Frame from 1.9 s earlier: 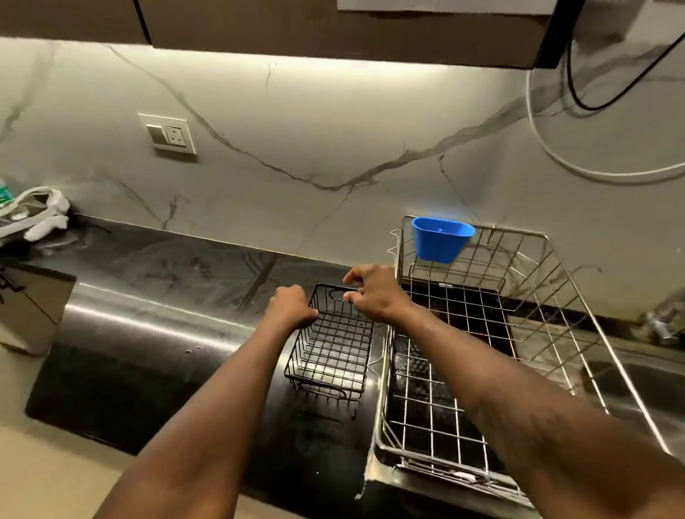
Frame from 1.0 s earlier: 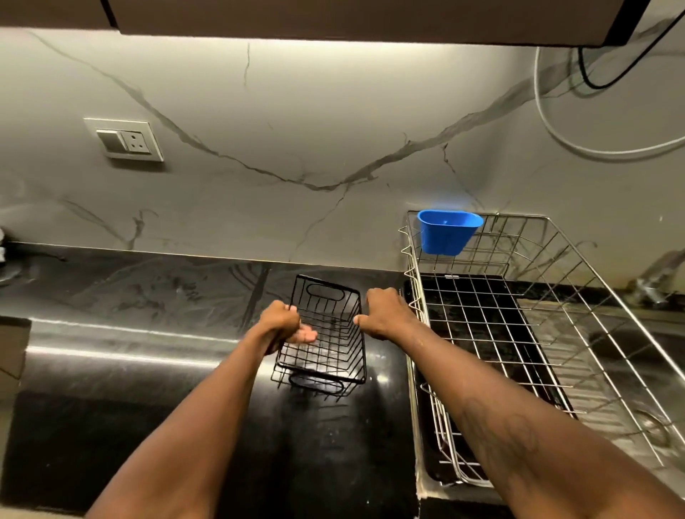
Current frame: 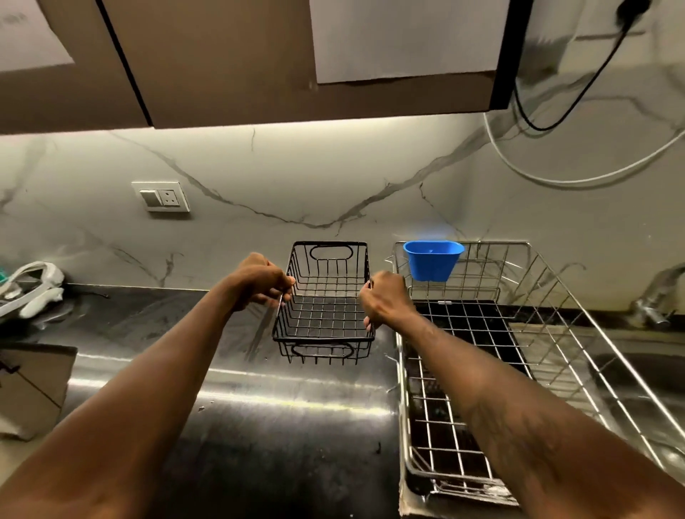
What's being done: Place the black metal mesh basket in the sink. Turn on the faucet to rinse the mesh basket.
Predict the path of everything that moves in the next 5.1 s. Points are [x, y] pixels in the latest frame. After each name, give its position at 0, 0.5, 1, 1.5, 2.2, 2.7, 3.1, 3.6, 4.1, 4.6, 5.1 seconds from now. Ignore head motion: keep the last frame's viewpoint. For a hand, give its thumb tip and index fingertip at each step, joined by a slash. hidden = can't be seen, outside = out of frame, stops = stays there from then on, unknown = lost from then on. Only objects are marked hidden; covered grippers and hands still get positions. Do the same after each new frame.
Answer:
black wire mesh basket: [325, 303] [463, 299] [584, 303] outside outside outside outside outside outside outside outside
left hand: [292, 285]/[289, 289] [422, 284]/[412, 292] [533, 281]/[520, 291] [657, 305]/[641, 310] outside [665, 414]/[665, 419] [666, 432]/[663, 434] [683, 322]/[681, 344] [652, 321]/[668, 328] [659, 400]/[657, 410] [649, 420]/[666, 428]
right hand: [373, 292]/[370, 299] [516, 287]/[517, 300] [642, 275]/[648, 300] outside outside outside outside outside outside outside [648, 390]/[641, 392]

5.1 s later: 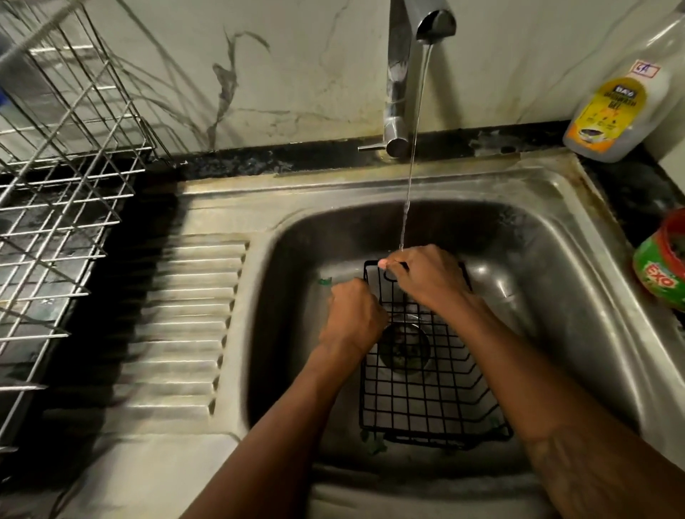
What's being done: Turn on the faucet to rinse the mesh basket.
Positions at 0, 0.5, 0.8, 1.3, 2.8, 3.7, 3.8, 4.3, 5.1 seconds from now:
black wire mesh basket: [424, 351] [429, 348] [421, 341] [421, 344] [415, 338] [421, 334] [420, 334] [436, 348] [425, 346]
left hand: [363, 305]/[369, 317] [365, 302]/[368, 308] [361, 300]/[362, 305] [365, 296]/[365, 301] [365, 286]/[360, 285] [366, 292]/[365, 297] [365, 291]/[366, 298] [382, 291]/[385, 307] [369, 296]/[368, 300]
right hand: [383, 260]/[385, 262] [390, 265]/[389, 263] [421, 257]/[414, 255] [399, 258]/[398, 258] [361, 269]/[366, 262] [387, 259]/[384, 249] [387, 254]/[385, 235] [377, 273]/[387, 255] [389, 268]/[397, 253]

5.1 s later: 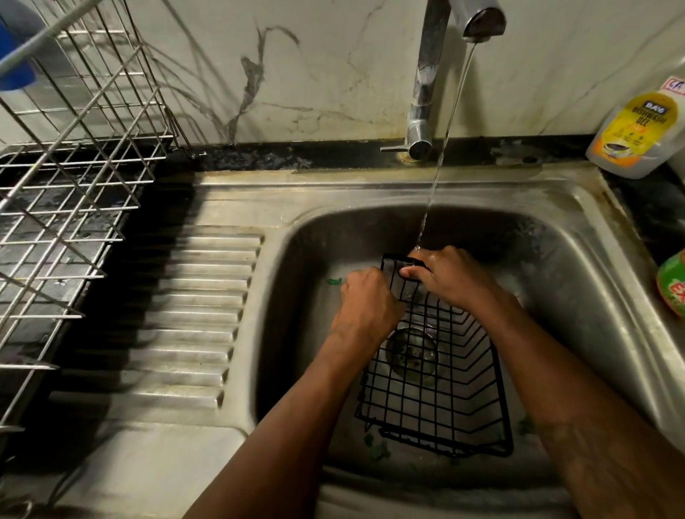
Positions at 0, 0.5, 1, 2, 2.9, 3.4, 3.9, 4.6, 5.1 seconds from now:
black wire mesh basket: [436, 353] [414, 338] [410, 342] [447, 358] [450, 325] [434, 321] [393, 311] [390, 312] [436, 315]
left hand: [381, 298]/[381, 302] [364, 288]/[364, 299] [362, 292]/[364, 302] [377, 293]/[370, 290] [371, 282]/[380, 288] [354, 272]/[357, 282] [321, 266]/[322, 276] [314, 245]/[324, 269] [360, 257]/[361, 281]
right hand: [401, 272]/[410, 258] [413, 265]/[410, 257] [423, 280]/[423, 269] [397, 262]/[399, 258] [385, 263]/[374, 257] [380, 261]/[368, 252] [437, 273]/[413, 259] [445, 278]/[419, 259] [367, 250]/[362, 236]

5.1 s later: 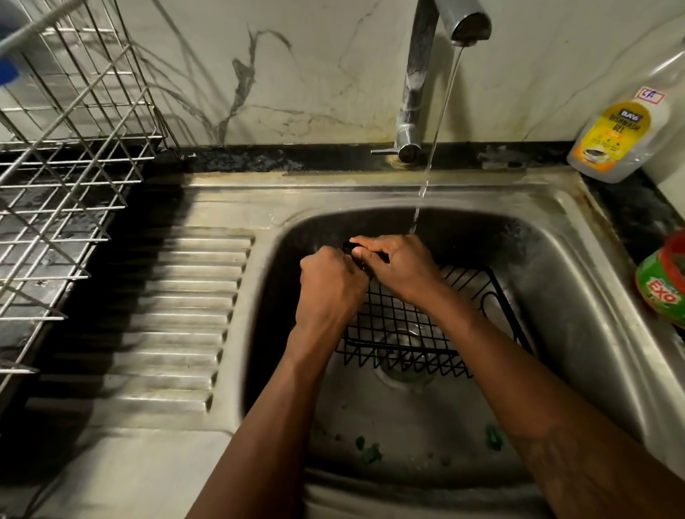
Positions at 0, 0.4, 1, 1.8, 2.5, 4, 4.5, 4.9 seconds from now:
black wire mesh basket: [426, 315] [445, 325] [458, 328] [438, 320] [414, 312] [377, 302] [368, 294] [370, 301]
left hand: [351, 258]/[352, 281] [364, 273]/[371, 293] [371, 264]/[379, 285] [360, 261]/[363, 287] [339, 254]/[345, 278] [307, 236]/[317, 259] [308, 226]/[315, 248] [301, 243]/[310, 263]
right hand: [357, 251]/[353, 237] [405, 263]/[401, 261] [379, 254]/[387, 257] [379, 279]/[400, 251] [394, 282]/[415, 262] [399, 276]/[402, 274] [396, 284]/[406, 271] [405, 261]/[415, 259]

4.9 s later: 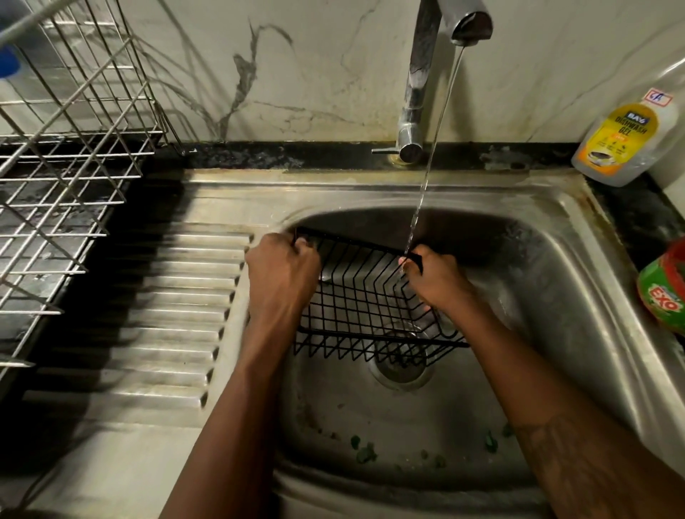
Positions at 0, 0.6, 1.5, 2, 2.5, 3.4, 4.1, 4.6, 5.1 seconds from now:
black wire mesh basket: [368, 301] [397, 314] [412, 360] [434, 359] [436, 364] [409, 353] [421, 348] [434, 360] [439, 359]
left hand: [300, 242]/[308, 262] [324, 293]/[318, 295] [374, 287]/[369, 298] [375, 296]/[372, 295] [373, 298]/[370, 304] [356, 295]/[354, 298] [356, 296]/[356, 300] [381, 294]/[375, 304] [386, 290]/[391, 294]
right hand: [405, 261]/[415, 260] [426, 265]/[442, 261] [388, 265]/[375, 257] [395, 273]/[384, 272] [406, 275]/[392, 274] [382, 314]/[381, 278] [402, 264]/[392, 265] [379, 292]/[406, 267] [394, 263]/[418, 267]

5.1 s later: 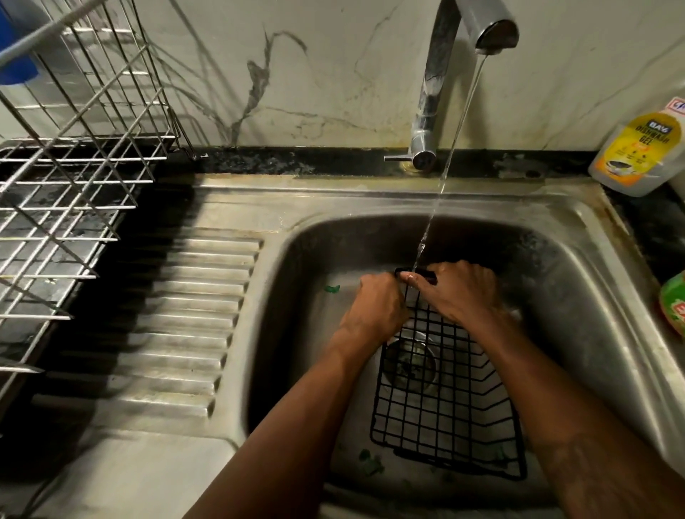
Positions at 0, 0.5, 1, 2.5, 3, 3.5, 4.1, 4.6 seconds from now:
black wire mesh basket: [449, 370] [444, 371] [418, 371] [457, 371] [466, 346] [466, 342] [389, 319] [385, 321]
left hand: [395, 298]/[401, 302] [385, 299]/[388, 308] [361, 301]/[363, 305] [385, 294]/[387, 287] [392, 294]/[389, 293] [391, 281]/[396, 285] [327, 250]/[330, 259] [317, 250]/[315, 266]
right hand: [404, 270]/[428, 274] [403, 283]/[417, 273] [402, 296]/[407, 278] [399, 281]/[395, 281] [389, 279]/[383, 284] [395, 264]/[381, 254] [402, 268]/[386, 251] [388, 266]/[379, 252]

